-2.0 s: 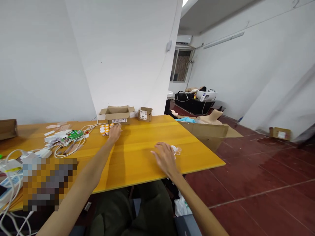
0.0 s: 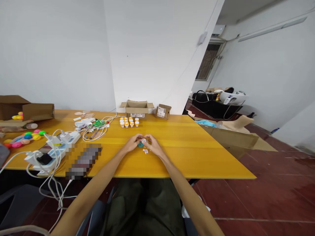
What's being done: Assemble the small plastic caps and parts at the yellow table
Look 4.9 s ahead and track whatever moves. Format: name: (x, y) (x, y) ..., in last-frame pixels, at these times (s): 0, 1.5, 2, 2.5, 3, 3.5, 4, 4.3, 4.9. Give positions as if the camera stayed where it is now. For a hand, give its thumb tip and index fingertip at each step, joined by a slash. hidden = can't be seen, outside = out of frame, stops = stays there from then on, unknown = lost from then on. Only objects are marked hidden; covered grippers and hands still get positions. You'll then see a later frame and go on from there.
bunch of small white plastic parts: (146, 151) (148, 150) (148, 150) (148, 148) (150, 148) (150, 147) (150, 147) (150, 147) (150, 144)
left hand: (142, 140)/(144, 138) (145, 148)/(147, 147) (146, 146)/(147, 146) (145, 145)/(147, 146) (144, 143)/(147, 142) (142, 143)/(145, 139) (141, 143)/(143, 139) (137, 144)/(140, 139) (139, 143)/(143, 140)
right hand: (141, 141)/(142, 139) (151, 140)/(150, 138) (151, 140)/(151, 138) (146, 149)/(144, 148) (153, 141)/(150, 137) (154, 140)/(152, 137) (155, 140)/(154, 138) (157, 141)/(155, 138) (144, 148)/(141, 146)

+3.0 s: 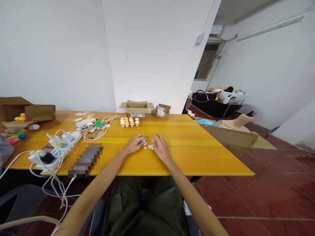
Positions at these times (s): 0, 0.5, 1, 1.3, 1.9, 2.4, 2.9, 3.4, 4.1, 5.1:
teal round plastic base: (140, 142) (139, 141) (139, 141) (137, 141) (138, 141) (137, 141) (137, 140) (146, 147) (147, 143) (149, 144)
left hand: (144, 142)/(148, 142) (142, 142)/(145, 138) (141, 143)/(144, 139) (137, 144)/(140, 139) (140, 143)/(143, 139) (138, 143)/(140, 138) (138, 141)/(140, 140) (150, 150)/(148, 148) (149, 146)/(150, 142) (151, 148)/(152, 143)
right hand: (153, 140)/(150, 137) (154, 140)/(152, 136) (155, 139)/(154, 137) (157, 141)/(155, 137) (144, 147)/(142, 145) (150, 143)/(147, 141) (157, 140)/(154, 141) (154, 145)/(152, 146) (149, 145)/(148, 146) (149, 146)/(150, 144)

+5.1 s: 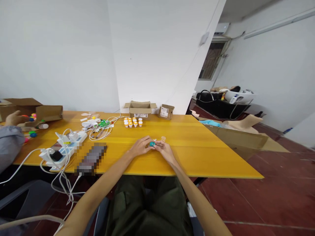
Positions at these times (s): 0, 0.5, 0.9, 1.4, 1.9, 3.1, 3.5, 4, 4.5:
teal round plastic base: (152, 144) (156, 145) (156, 146) (155, 150) stops
left hand: (154, 148)/(156, 143) (152, 144)/(154, 141) (147, 145)/(150, 145) (149, 147)/(150, 148) (150, 145)/(150, 148) (150, 143)/(151, 144) (149, 141)/(151, 142) (153, 144)/(153, 145) (155, 149)/(154, 149)

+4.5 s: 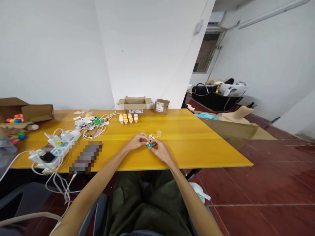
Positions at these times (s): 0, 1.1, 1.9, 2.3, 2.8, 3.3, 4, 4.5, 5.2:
right hand: (149, 147)/(149, 146) (148, 147)/(150, 146) (153, 141)/(150, 142) (152, 140)/(149, 140) (152, 140)/(149, 140) (153, 140)/(150, 141) (150, 142)/(148, 145) stops

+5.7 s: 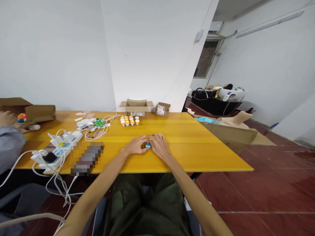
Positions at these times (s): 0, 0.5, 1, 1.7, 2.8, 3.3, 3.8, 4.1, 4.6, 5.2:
left hand: (147, 149)/(149, 146) (147, 149)/(147, 146) (146, 148)/(148, 145) (141, 142)/(145, 140) (141, 141)/(145, 139) (143, 140)/(146, 139) (146, 136)/(147, 138) (145, 136)/(146, 136) (147, 135)/(147, 139) (149, 138)/(148, 143)
right hand: (150, 141)/(147, 140) (150, 141)/(147, 142) (154, 139)/(151, 141) (160, 138)/(157, 135) (153, 141)/(150, 142) (155, 140)/(151, 141) (153, 140)/(148, 139) (160, 136)/(156, 134) (152, 139)/(147, 136) (150, 139)/(146, 141)

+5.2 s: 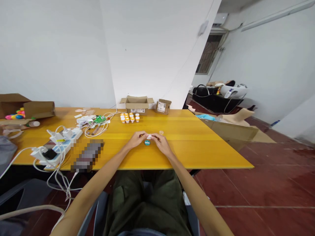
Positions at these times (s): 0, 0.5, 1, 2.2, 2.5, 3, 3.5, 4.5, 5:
left hand: (149, 135)/(148, 140) (149, 135)/(148, 139) (149, 137)/(147, 140) (150, 143)/(146, 142) (150, 144)/(146, 142) (150, 145)/(147, 142) (148, 143)/(146, 140) (146, 137)/(146, 135) (149, 137)/(150, 136)
right hand: (150, 136)/(146, 138) (150, 137)/(147, 138) (149, 136)/(146, 138) (147, 140)/(146, 141) (147, 141)/(146, 141) (147, 142)/(145, 142) (156, 135)/(153, 136) (153, 136)/(151, 138) (149, 138)/(148, 140)

